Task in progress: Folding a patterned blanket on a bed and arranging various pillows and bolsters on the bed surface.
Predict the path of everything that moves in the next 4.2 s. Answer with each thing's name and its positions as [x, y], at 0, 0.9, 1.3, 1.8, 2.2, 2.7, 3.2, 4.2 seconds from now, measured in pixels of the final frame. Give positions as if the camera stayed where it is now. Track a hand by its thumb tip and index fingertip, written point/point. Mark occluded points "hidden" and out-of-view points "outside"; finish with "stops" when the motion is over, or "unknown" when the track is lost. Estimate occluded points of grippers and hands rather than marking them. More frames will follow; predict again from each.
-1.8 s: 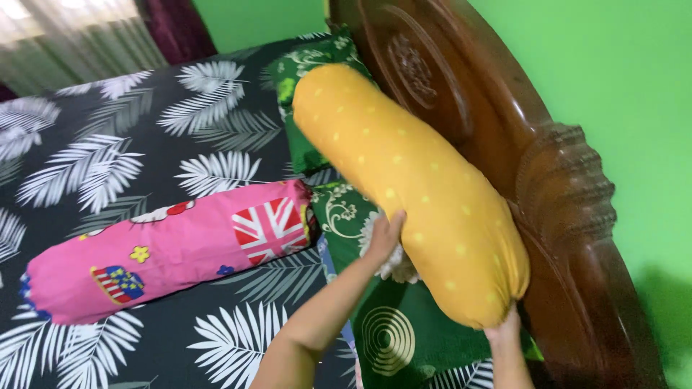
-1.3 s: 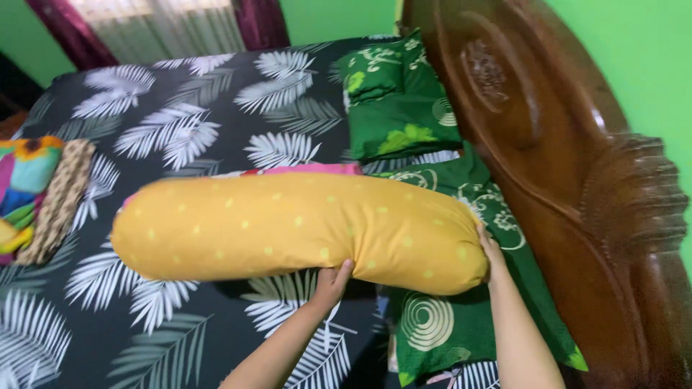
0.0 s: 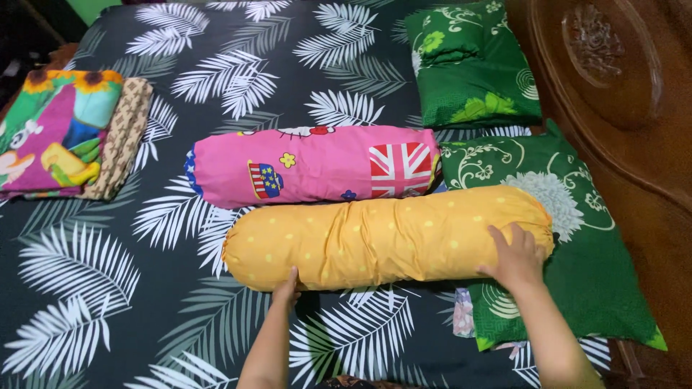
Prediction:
yellow polka-dot bolster: [389, 240] [362, 196] [316, 107] [328, 128] [331, 130] [329, 126] [327, 123] [332, 99]
pink cartoon-print bolster: [314, 165] [314, 165] [314, 165] [314, 165] [314, 165] [323, 161] [323, 162] [329, 159]
left hand: [297, 267]/[295, 285] [224, 202]/[229, 214] [228, 119]/[232, 129] [247, 163]/[249, 177] [250, 160]/[249, 174] [234, 122]/[239, 131] [252, 124]/[254, 130] [287, 176]/[279, 162]
right hand: [479, 267]/[491, 228] [485, 154]/[488, 152] [436, 106]/[438, 99] [417, 138]/[428, 121] [379, 183]/[381, 172] [378, 203]/[377, 203] [382, 204]/[374, 202] [347, 141]/[349, 119]

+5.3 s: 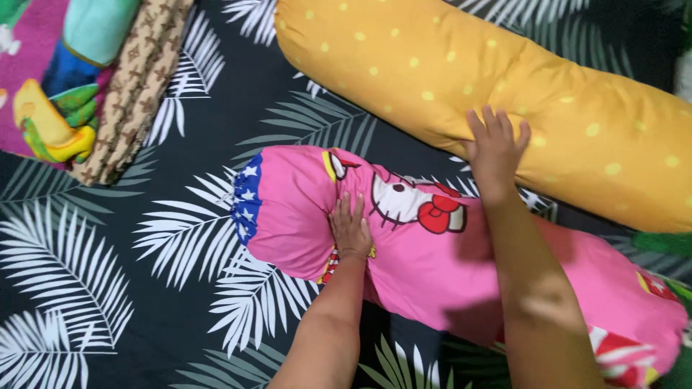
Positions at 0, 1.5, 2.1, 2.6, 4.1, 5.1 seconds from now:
yellow polka-dot bolster: [492, 97] [448, 143] stops
pink cartoon-print bolster: [449, 257] [412, 240] [395, 250] [426, 272] stops
left hand: [364, 218]/[363, 196] [355, 202]/[353, 180] [244, 208]/[233, 188] [417, 326]/[418, 296] [554, 295]/[550, 267] [543, 291]/[546, 266]
right hand: [459, 139]/[472, 111] [549, 266]/[577, 247] [560, 324]/[599, 311] outside outside outside

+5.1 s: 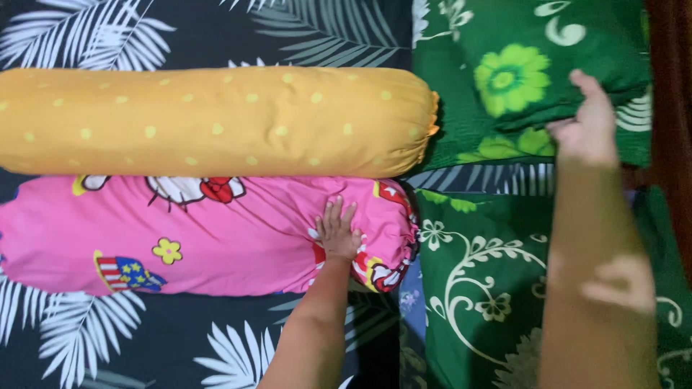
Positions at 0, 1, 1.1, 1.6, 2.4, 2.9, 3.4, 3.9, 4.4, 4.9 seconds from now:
small green floral pillow: [557, 59] outside outside outside outside outside outside outside outside outside
left hand: [358, 226]/[352, 203] outside/[491, 388] outside outside outside outside outside outside outside outside
right hand: [578, 77]/[577, 76] [632, 388]/[635, 383] outside outside outside outside outside outside outside outside

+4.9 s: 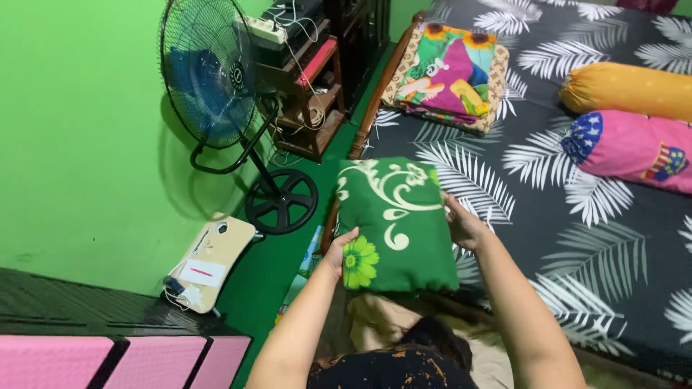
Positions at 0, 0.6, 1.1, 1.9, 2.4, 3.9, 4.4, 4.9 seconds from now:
small green floral pillow: [395, 224] [393, 225] [397, 173] [391, 125] [389, 122] [432, 66] [428, 76] [441, 60]
left hand: [356, 229]/[373, 237] [356, 221]/[366, 233] [369, 170]/[383, 182] [363, 109]/[356, 118] [347, 93]/[348, 101] [421, 60]/[430, 50] [427, 76]/[444, 67] [480, 43]/[498, 31]
right hand: [451, 193]/[438, 190] [424, 182]/[432, 170] [459, 160]/[440, 167] [403, 142]/[408, 150] [389, 125]/[411, 135] [425, 82]/[443, 76] [450, 113]/[472, 108] [512, 105]/[543, 107]

